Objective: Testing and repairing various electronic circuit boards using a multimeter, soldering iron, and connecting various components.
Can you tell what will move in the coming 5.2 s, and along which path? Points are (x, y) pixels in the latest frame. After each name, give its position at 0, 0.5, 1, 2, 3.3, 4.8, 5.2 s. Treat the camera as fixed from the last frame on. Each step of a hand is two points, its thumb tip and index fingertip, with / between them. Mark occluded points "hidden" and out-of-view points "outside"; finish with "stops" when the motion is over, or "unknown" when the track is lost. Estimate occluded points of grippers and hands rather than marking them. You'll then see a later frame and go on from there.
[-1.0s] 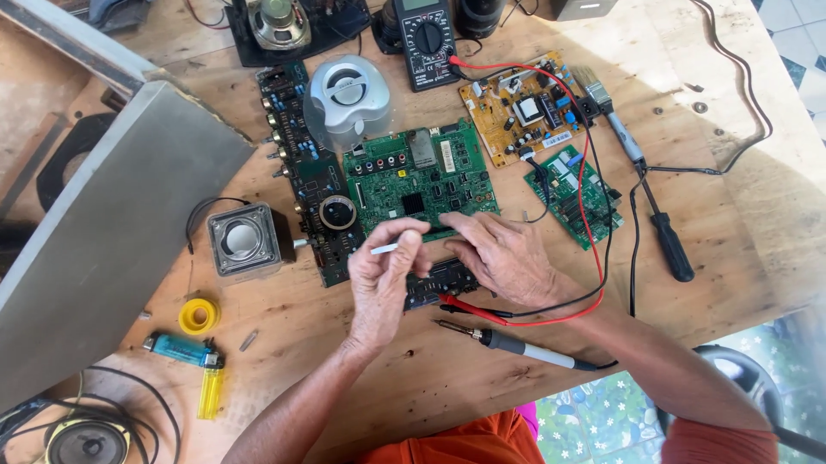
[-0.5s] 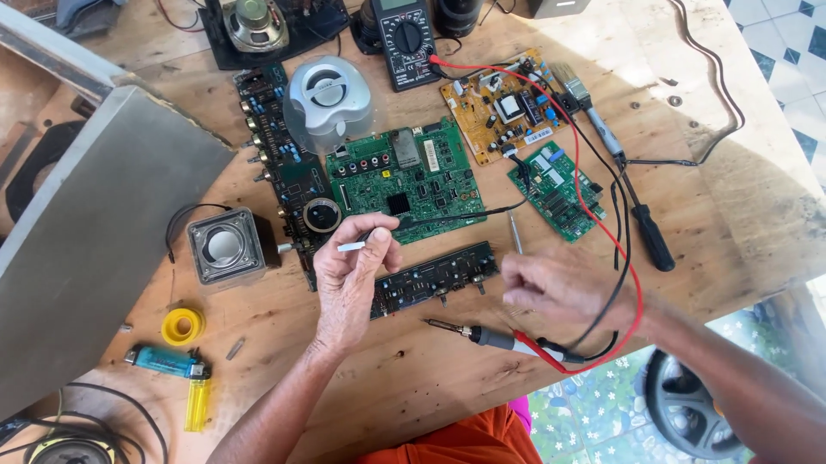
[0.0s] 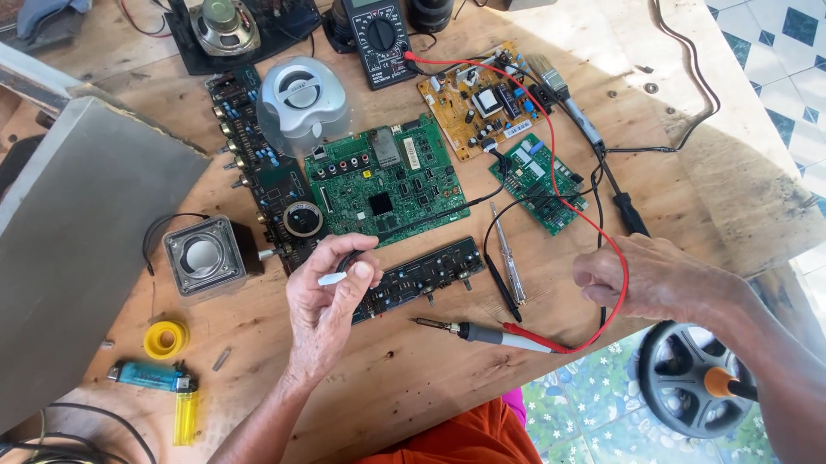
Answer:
black cable with white connector: (423, 220) (421, 220) (392, 264) (393, 241) (385, 240) (397, 245) (397, 255)
red multimeter probe lead: (589, 222) (521, 192) (513, 178) stops
left hand: (364, 265)/(374, 245) (353, 271)/(368, 252) (401, 287)/(376, 244) (360, 241)/(353, 236) (358, 245)/(352, 245) (321, 263)/(344, 272) (329, 221)/(357, 224)
right hand: (605, 289)/(611, 289) (534, 270)/(544, 273) (403, 262)/(391, 241) (393, 243)/(397, 240) (384, 241)/(390, 241) (395, 248)/(401, 251) (399, 253)/(405, 259)

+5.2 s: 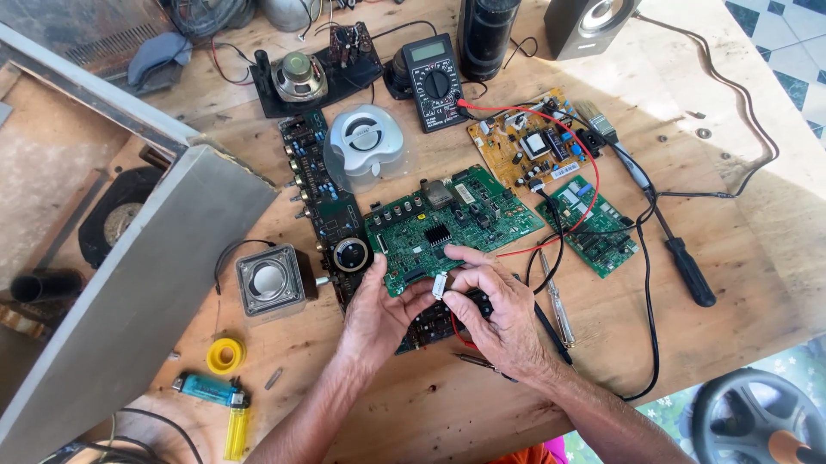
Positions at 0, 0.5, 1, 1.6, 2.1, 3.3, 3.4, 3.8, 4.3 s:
large green circuit board: (449, 223) (463, 230) (466, 241) (419, 188) (406, 193) (403, 197) (404, 195) (407, 192) (401, 188)
black cable with white connector: (450, 289) (466, 300) (513, 343) (487, 277) (491, 278) (536, 256) (536, 257) (534, 260) (499, 304)
left hand: (382, 250)/(406, 254) (406, 268)/(413, 247) (405, 307)/(410, 269) (411, 276)/(384, 228) (420, 290)/(373, 240) (444, 297)/(397, 248) (444, 299)/(402, 277) (433, 302)/(396, 322) (429, 296)/(386, 321)
right hand: (453, 287)/(458, 293) (464, 302)/(472, 301) (509, 348)/(515, 325) (470, 296)/(477, 291) (472, 292)/(475, 288) (464, 304)/(473, 275) (464, 304)/(474, 276) (458, 305)/(472, 279) (458, 308)/(474, 273)

